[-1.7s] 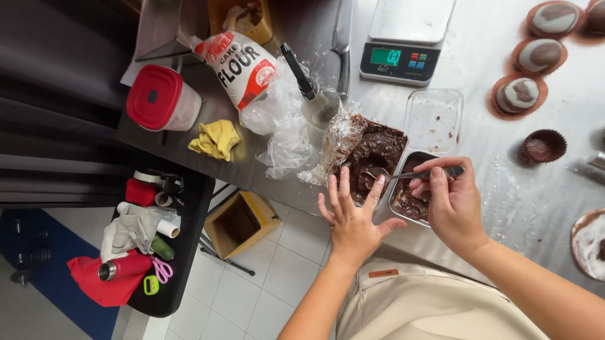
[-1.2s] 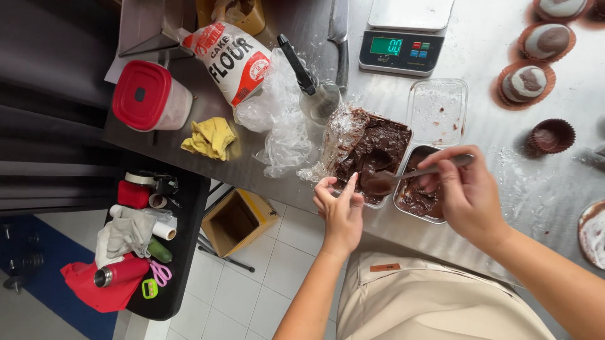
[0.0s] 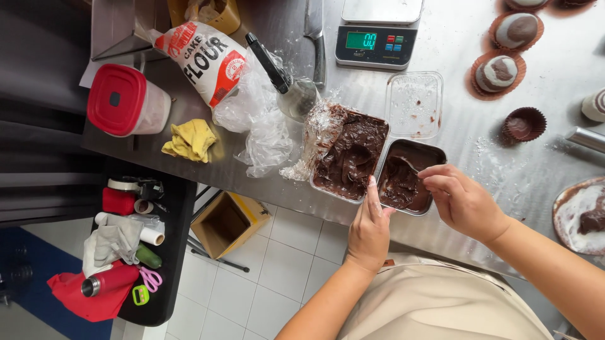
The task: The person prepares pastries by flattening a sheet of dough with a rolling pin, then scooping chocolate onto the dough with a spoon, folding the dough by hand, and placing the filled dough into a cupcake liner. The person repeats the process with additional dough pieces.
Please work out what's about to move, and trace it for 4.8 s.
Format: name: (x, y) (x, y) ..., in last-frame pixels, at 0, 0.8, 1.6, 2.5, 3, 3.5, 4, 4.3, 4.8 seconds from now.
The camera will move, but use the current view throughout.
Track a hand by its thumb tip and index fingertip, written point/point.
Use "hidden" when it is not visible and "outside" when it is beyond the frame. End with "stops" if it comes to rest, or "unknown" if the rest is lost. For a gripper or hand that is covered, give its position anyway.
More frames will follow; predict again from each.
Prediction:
metal spoon: (414, 170) (599, 212) outside outside (397, 170) (417, 167) stops
left hand: (394, 210)/(369, 178) (532, 255)/(532, 201) outside outside (509, 259)/(501, 234) outside outside outside outside
right hand: (433, 185)/(431, 179) outside outside outside (444, 176)/(440, 163) outside outside outside outside

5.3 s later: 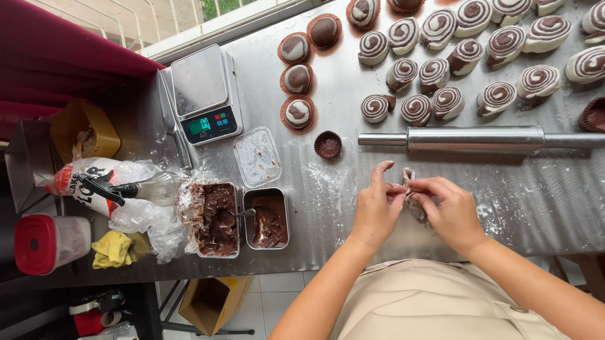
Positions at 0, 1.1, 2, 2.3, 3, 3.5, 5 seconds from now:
marbled dough piece: (413, 195) (410, 200) (406, 192) (403, 195) (401, 192) (399, 195) (411, 210)
left hand: (405, 196)/(389, 163) (403, 191)/(397, 160) (411, 203)/(403, 177) (402, 198)/(393, 176) (398, 196)/(385, 173) (394, 193)/(380, 173) (389, 195)/(379, 167)
right hand: (417, 195)/(413, 180) (413, 195)/(416, 164) (425, 201)/(415, 195) (417, 210)/(410, 183) outside (410, 203)/(400, 184) (424, 226)/(412, 191)

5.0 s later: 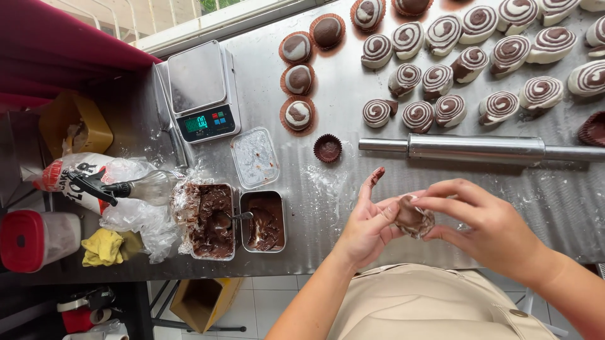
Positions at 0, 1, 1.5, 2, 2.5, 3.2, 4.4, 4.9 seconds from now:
marbled dough piece: (413, 216) (413, 207) (421, 216) (415, 216) (415, 225) (421, 210) (413, 204) (423, 212)
left hand: (393, 201)/(382, 172) (393, 203)/(391, 176) (400, 218)/(375, 158) (400, 216)/(369, 157) (402, 217)/(376, 161) (441, 236)/(380, 168) (412, 208)/(374, 167) (410, 214)/(379, 169)
right hand: (428, 235)/(417, 199) (431, 224)/(425, 209) (433, 240)/(442, 203) (436, 234)/(432, 213) (432, 236)/(427, 222) (451, 223)/(440, 200) (432, 216)/(431, 202) (449, 220)/(449, 206)

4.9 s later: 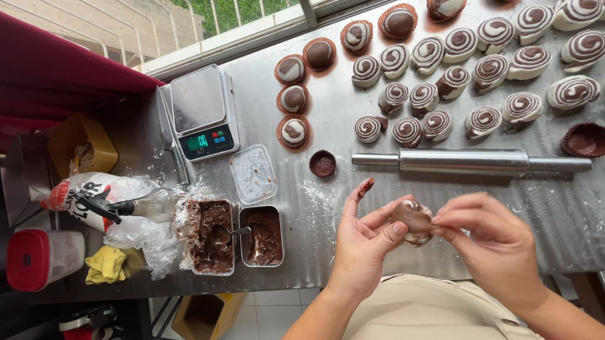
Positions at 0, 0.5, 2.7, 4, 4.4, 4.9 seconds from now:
marbled dough piece: (414, 222) (413, 231) (379, 207) (379, 203) (400, 194) (402, 198)
brown cupcake liner: hidden hidden (526, 148) (332, 214) (391, 210) (392, 200)
left hand: (401, 224)/(373, 181) (392, 218)/(389, 195) (378, 217)/(371, 187) (325, 216)/(313, 195) (380, 204)/(370, 177) (381, 207)/(382, 200)
right hand: (440, 230)/(439, 216) (435, 242)/(430, 228) (506, 176)/(508, 177) (378, 219)/(369, 195) (402, 205)/(395, 179) (397, 211)/(397, 188)

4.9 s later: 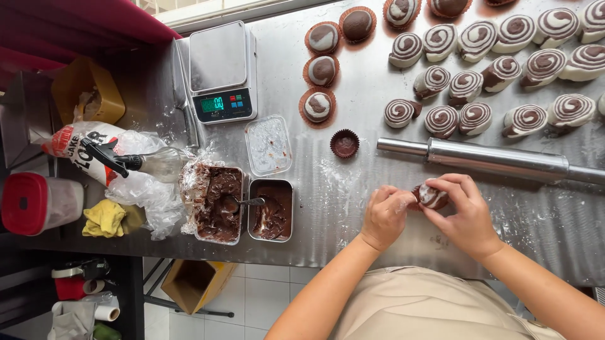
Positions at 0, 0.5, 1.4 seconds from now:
left hand: (407, 201)/(411, 194) (412, 202)/(409, 168) (406, 200)/(399, 160)
right hand: (425, 207)/(430, 183) (425, 218)/(424, 190) (426, 226)/(417, 196)

